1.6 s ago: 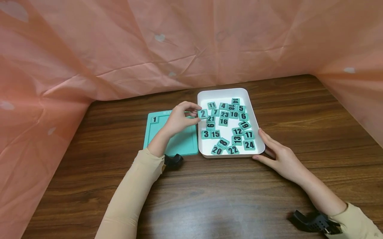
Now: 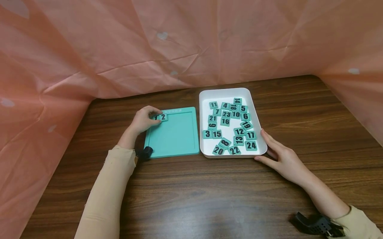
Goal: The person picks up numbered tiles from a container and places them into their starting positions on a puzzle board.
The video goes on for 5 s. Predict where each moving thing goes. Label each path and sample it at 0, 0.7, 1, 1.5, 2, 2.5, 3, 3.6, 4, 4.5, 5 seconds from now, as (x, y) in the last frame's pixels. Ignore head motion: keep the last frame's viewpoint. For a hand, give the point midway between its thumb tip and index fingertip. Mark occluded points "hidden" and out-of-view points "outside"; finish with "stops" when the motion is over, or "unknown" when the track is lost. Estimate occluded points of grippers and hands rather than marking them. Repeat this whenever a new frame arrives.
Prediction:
left hand: (165, 118) (165, 118) (165, 118) (165, 115) (180, 109) (209, 125) (214, 128) (215, 134) stops

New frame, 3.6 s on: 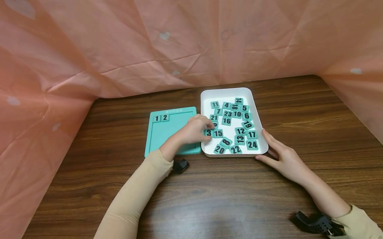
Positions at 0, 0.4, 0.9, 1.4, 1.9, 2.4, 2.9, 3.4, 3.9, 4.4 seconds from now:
teal number 3 tile: (208, 133) (209, 132) (208, 132) (209, 133) (209, 124) (195, 114) (175, 114) (172, 116) stops
left hand: (216, 134) (215, 133) (216, 132) (217, 132) (216, 124) (200, 113) (181, 114) (179, 116) stops

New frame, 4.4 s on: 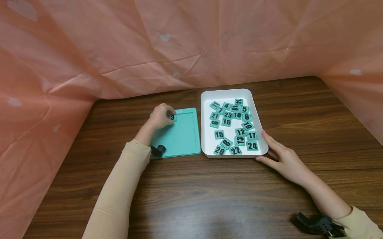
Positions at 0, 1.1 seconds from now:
left hand: (178, 118) (213, 96)

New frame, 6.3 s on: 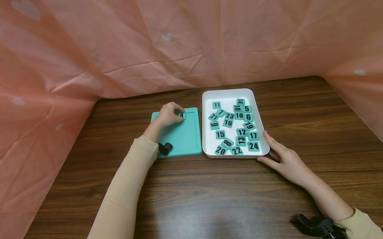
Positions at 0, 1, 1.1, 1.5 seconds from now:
left hand: (187, 115) (188, 113) (189, 110) (201, 98)

